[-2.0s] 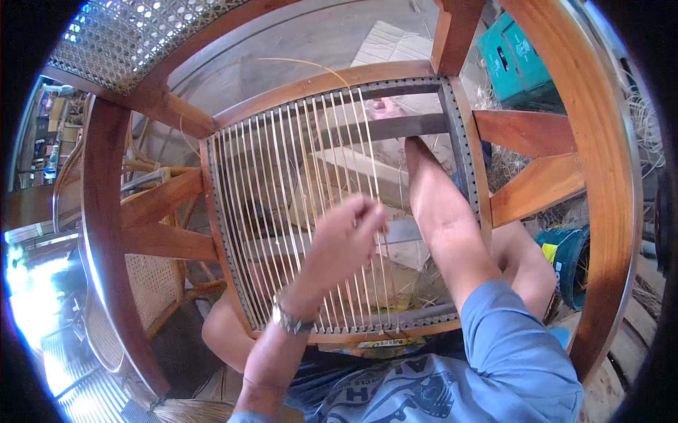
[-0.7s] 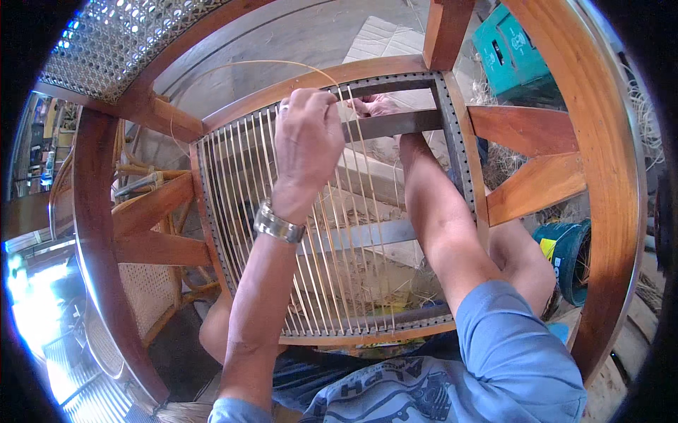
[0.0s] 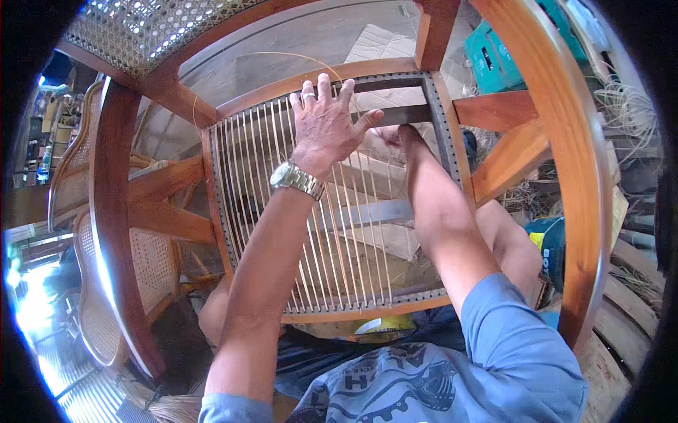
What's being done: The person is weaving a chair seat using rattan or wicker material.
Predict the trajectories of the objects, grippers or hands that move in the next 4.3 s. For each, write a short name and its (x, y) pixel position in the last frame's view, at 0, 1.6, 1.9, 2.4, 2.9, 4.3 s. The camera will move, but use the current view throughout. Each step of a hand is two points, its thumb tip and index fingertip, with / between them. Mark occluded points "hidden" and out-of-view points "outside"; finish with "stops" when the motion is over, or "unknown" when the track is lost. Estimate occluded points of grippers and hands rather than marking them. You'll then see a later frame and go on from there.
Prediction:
long thin rattan strand: (297, 56) (128, 113) (150, 207) (270, 150) (263, 230) (346, 335)
left hand: (384, 117)/(349, 77) (352, 107)/(334, 82) (362, 102)/(348, 79) (359, 103)/(345, 76) (363, 104)/(351, 74) (368, 194)/(369, 180)

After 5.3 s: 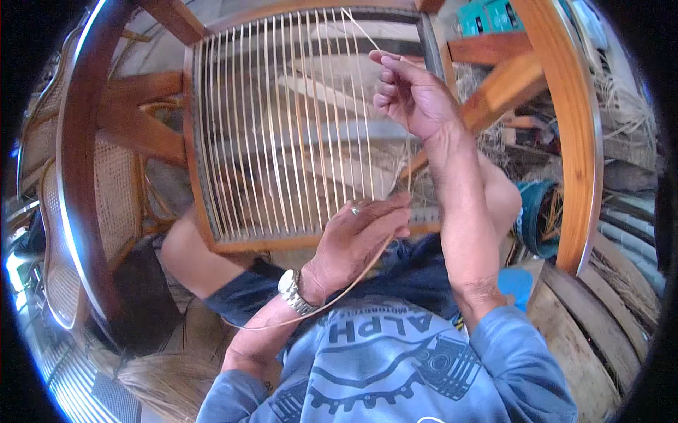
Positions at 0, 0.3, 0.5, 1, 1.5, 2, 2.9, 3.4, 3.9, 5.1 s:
long thin rattan strand: (400, 217) (405, 268) (399, 292) (324, 232) (310, 239) (375, 290) (340, 341) (317, 339) (319, 340) (326, 326)
left hand: (396, 240)/(406, 216) (349, 289)/(405, 314) (350, 269)/(378, 265) (347, 17)/(336, 3) (340, 15)/(340, 12) (351, 237)/(370, 218) (308, 328)/(361, 315) (305, 334)/(339, 330) (306, 338)/(341, 334) (308, 338)/(331, 331)
right hand: (387, 62)/(371, 60) (409, 200)/(396, 195) (412, 234)/(402, 225) (375, 306)/(353, 272) (370, 311)/(352, 280) (393, 314)/(383, 297) (405, 221)/(400, 211) (378, 197)/(373, 187) (379, 197)/(374, 187) (367, 222)/(368, 219)

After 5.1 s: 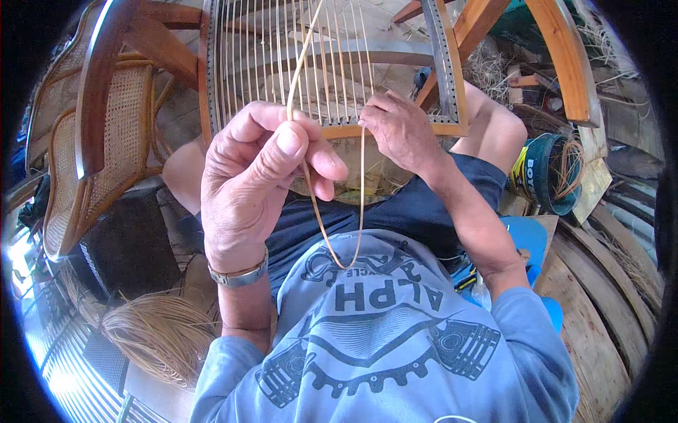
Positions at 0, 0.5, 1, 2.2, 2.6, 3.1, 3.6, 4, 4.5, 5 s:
long thin rattan strand: (316, 209) (318, 210) (321, 208) (319, 206) (349, 151) (366, 162) (371, 158) (380, 159) stops
left hand: (277, 129)/(307, 128) (278, 133)/(308, 131) (282, 136)/(309, 133) (293, 145)/(307, 147) (344, 172)/(353, 179) (365, 202)/(374, 205) (367, 208)/(376, 211) (376, 206)/(385, 208) (379, 205)/(387, 209) (384, 206)/(390, 210)
right hand: (367, 124)/(368, 121) (367, 128)/(368, 117) (371, 131)/(367, 109) (375, 128)/(376, 120) (384, 114)/(386, 112) outside outside outside outside outside

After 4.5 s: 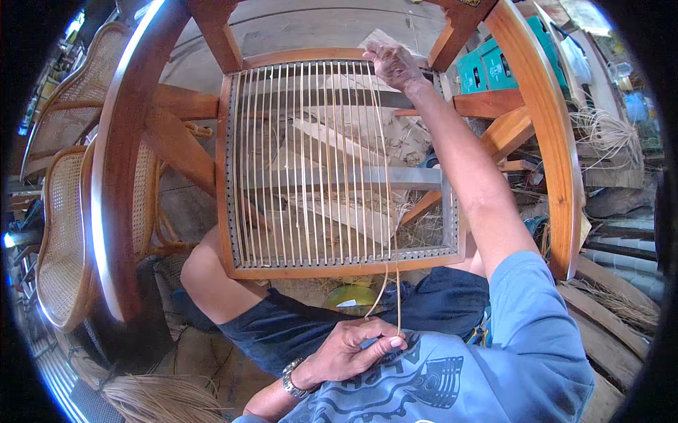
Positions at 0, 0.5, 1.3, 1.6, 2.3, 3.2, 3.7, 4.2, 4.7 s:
long thin rattan strand: (399, 301) (401, 306) (399, 308) (354, 313) (343, 274) (370, 214) (377, 210) (376, 209) (375, 196)
left hand: (397, 344)/(401, 343) (402, 345)/(404, 345) (398, 364)/(403, 356) (388, 360)/(394, 361) (382, 289)/(389, 290) (386, 302)/(370, 248) (388, 298)/(375, 246) (374, 281)/(367, 248) (380, 276)/(380, 261)
right hand: (365, 53)/(371, 51) (385, 54)/(386, 45) (380, 229)/(371, 230) (370, 252)/(360, 256) (374, 217)/(361, 210) (378, 241)/(373, 236) (376, 260)/(360, 263) (377, 260)/(366, 260) (375, 260)/(368, 258)

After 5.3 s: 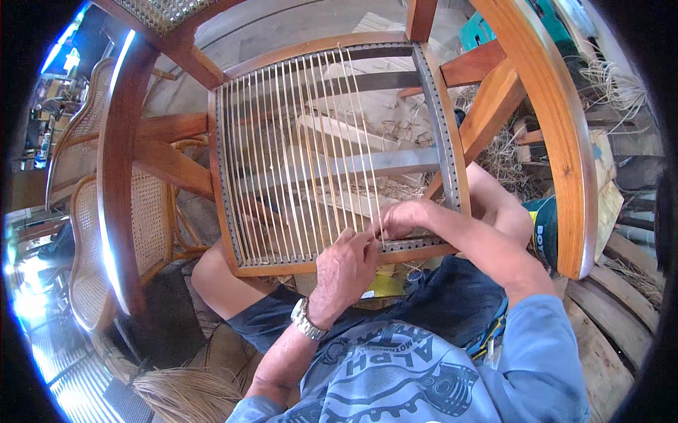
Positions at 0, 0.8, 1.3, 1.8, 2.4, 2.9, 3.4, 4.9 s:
long thin rattan strand: (371, 169) (368, 173) (379, 206) (386, 210) (386, 213) (388, 222) (384, 219) (311, 234)
left hand: (372, 243)/(368, 239) (345, 108)/(336, 121) (373, 235)/(366, 234) (372, 242)/(365, 236) (374, 258)/(369, 245) (346, 238)/(347, 236) (366, 251)/(365, 244) (371, 250)/(382, 237)
right hand: (383, 241)/(368, 243) (379, 241)/(366, 241) (377, 229)/(368, 227) (374, 235)/(367, 238) (375, 234)/(368, 233) (379, 236)/(372, 237) (377, 233)/(364, 234) (385, 235)/(375, 227)

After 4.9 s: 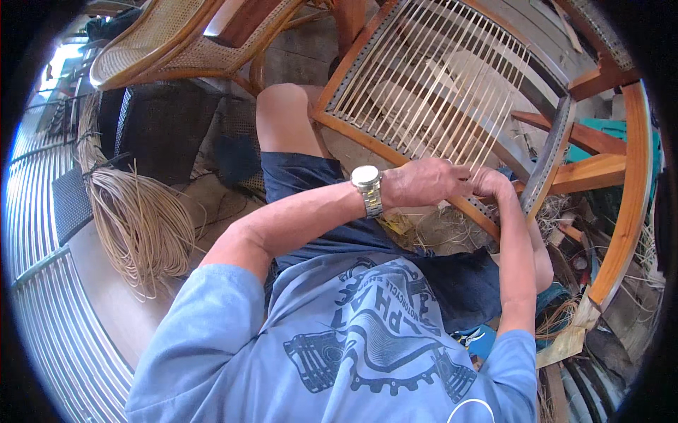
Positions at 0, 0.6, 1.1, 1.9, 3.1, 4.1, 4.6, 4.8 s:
long thin rattan strand: (498, 122) (491, 125) (491, 122) (484, 156) stops
left hand: (451, 190)/(467, 186) (444, 195)/(461, 185) (440, 199)/(457, 195) (466, 172)/(463, 164) (435, 171)/(427, 163) (407, 220)/(404, 212) stops
right hand: (453, 192)/(446, 180) (444, 196)/(436, 188) (442, 190)/(434, 188) (477, 185)/(480, 186) (543, 289)/(544, 306) (463, 207)/(449, 203) (460, 211)/(447, 206) (457, 208)/(447, 204)

